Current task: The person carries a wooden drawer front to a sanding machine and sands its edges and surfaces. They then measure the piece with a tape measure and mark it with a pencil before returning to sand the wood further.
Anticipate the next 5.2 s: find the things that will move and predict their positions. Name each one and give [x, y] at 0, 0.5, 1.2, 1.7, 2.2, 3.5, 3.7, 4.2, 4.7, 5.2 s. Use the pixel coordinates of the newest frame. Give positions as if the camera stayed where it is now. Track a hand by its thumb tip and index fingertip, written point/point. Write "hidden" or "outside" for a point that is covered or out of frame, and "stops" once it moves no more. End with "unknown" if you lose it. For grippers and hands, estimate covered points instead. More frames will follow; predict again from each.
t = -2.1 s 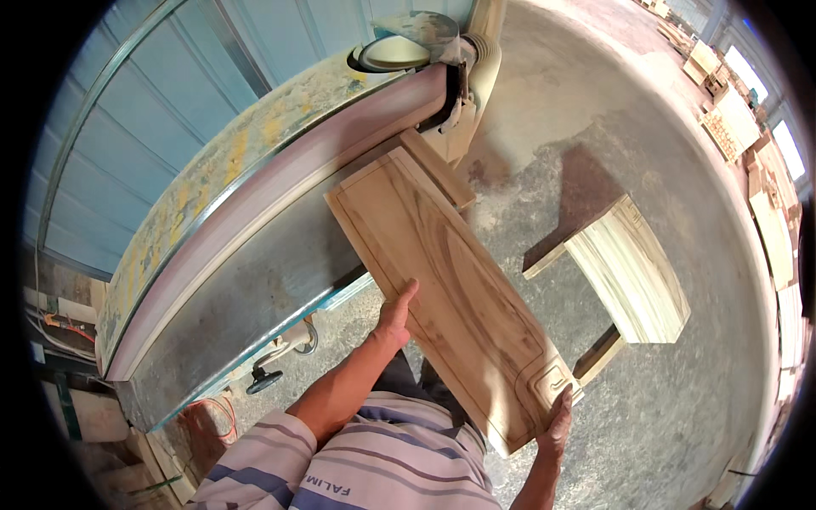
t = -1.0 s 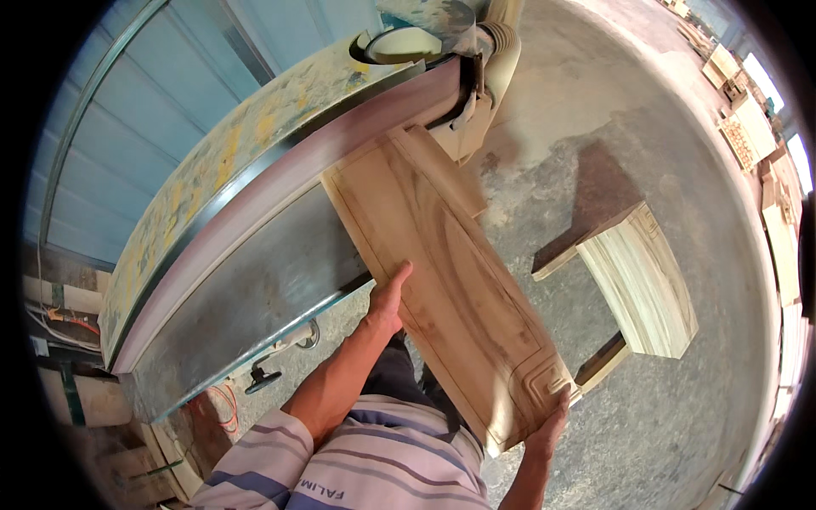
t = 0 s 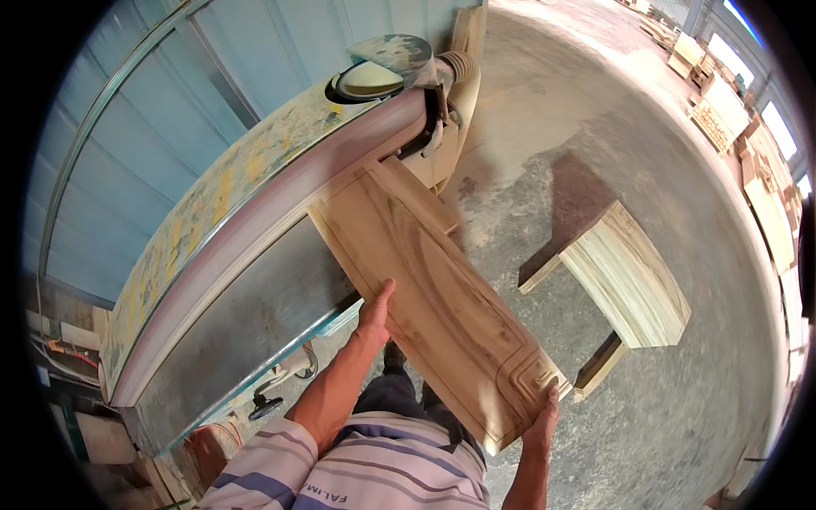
carved wooden drawer front: [436, 303] [437, 302] [433, 302] [436, 307] [453, 312] [562, 361] [529, 371] [518, 382] [530, 395] [510, 252]
left hand: [393, 284]/[394, 285] [396, 290]/[395, 293] [391, 287]/[397, 287] [378, 277]/[386, 279] [383, 293]/[375, 261] [500, 362]/[502, 345] [468, 363]/[475, 345] [459, 378]/[468, 357] [471, 389]/[478, 370] [432, 314]/[433, 286]
right hand: [558, 390]/[547, 377] [564, 394]/[551, 381] [557, 393]/[545, 382] [538, 382]/[521, 382] [532, 372]/[521, 364] [655, 395]/[641, 360] [624, 398]/[615, 376] [614, 409]/[594, 383] [623, 422]/[607, 400] [604, 409]/[600, 399]

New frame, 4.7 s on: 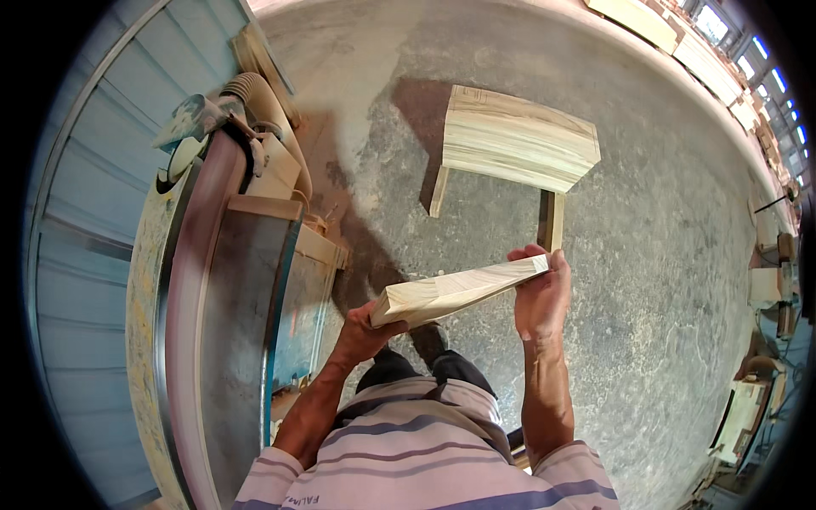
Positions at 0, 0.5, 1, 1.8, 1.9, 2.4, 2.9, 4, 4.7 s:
carved wooden drawer front: [453, 293] [314, 195] [363, 290] [353, 288] [348, 285] [334, 279] [332, 279] [344, 281] [335, 282]
left hand: [406, 325]/[402, 305] [286, 287]/[281, 266] [286, 306]/[302, 291] [319, 300]/[330, 297] [315, 297]/[327, 296] [297, 292]/[308, 291] [296, 291]/[309, 292] [309, 293]/[319, 294] [297, 292]/[308, 293]
right hand: [563, 254]/[530, 246] [557, 256]/[551, 251] [572, 284]/[543, 284] [522, 274]/[506, 270] [515, 272]/[497, 266] [492, 264]/[478, 261] [490, 263]/[474, 261] [508, 268]/[496, 264] [491, 265]/[480, 265]

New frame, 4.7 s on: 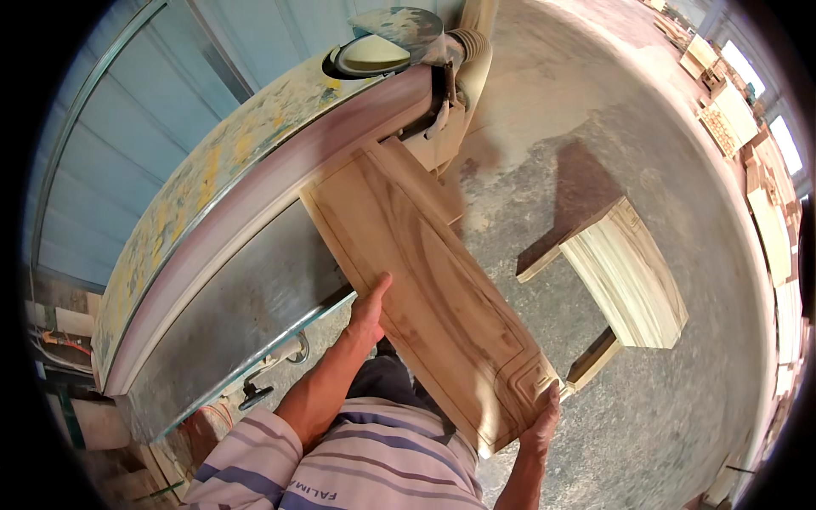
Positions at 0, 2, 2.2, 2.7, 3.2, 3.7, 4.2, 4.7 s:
carved wooden drawer front: [427, 296] [525, 364] [511, 372] [508, 381] [512, 384] [613, 332] [469, 287] [443, 325]
left hand: [387, 276]/[390, 277] [434, 359]/[437, 340] [428, 362]/[435, 344] [430, 365]/[434, 351] [435, 370]/[437, 357] [510, 379]/[510, 352] [441, 330]/[449, 307] [399, 312]/[407, 304]
right hand: [558, 389]/[545, 374] [620, 393]/[607, 361] [616, 400]/[595, 377] [606, 409]/[596, 390] [610, 415]/[600, 394] [687, 423]/[693, 387] [585, 430]/[568, 410] [584, 418]/[569, 406]

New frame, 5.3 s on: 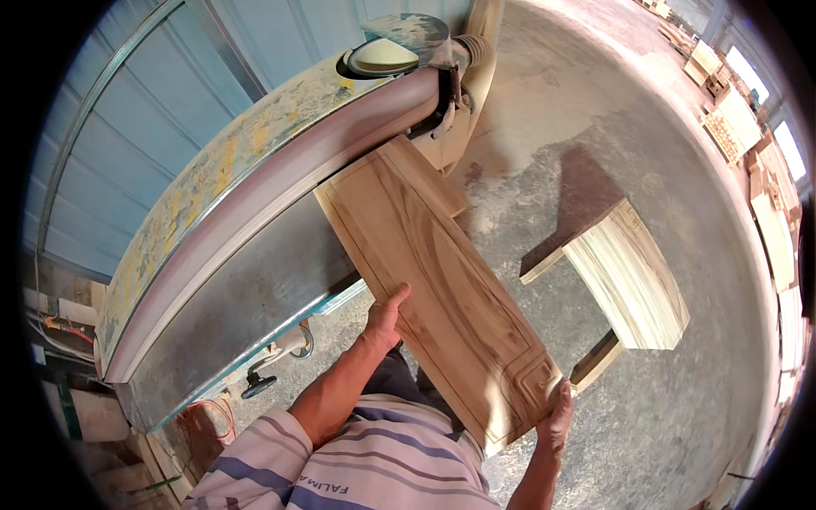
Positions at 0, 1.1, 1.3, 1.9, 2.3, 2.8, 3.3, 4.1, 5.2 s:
carved wooden drawer front: [440, 296] [440, 290] [438, 289] [433, 290] [434, 294] [611, 193] [543, 366] [454, 331] [443, 290]
left hand: [407, 288]/[406, 284] [405, 280]/[403, 280] [403, 281]/[403, 280] [401, 276]/[401, 278] [400, 279]/[404, 278] [527, 259]/[517, 249] [591, 417]/[595, 380] [509, 325]/[509, 297] [402, 272]/[402, 275]
right hand: [570, 386]/[556, 374] [569, 380]/[553, 367] [567, 380]/[553, 368] [565, 380]/[551, 367] [574, 382]/[556, 376] [586, 394]/[578, 375] [704, 492]/[720, 465] [588, 419]/[578, 406] [563, 391]/[548, 374]

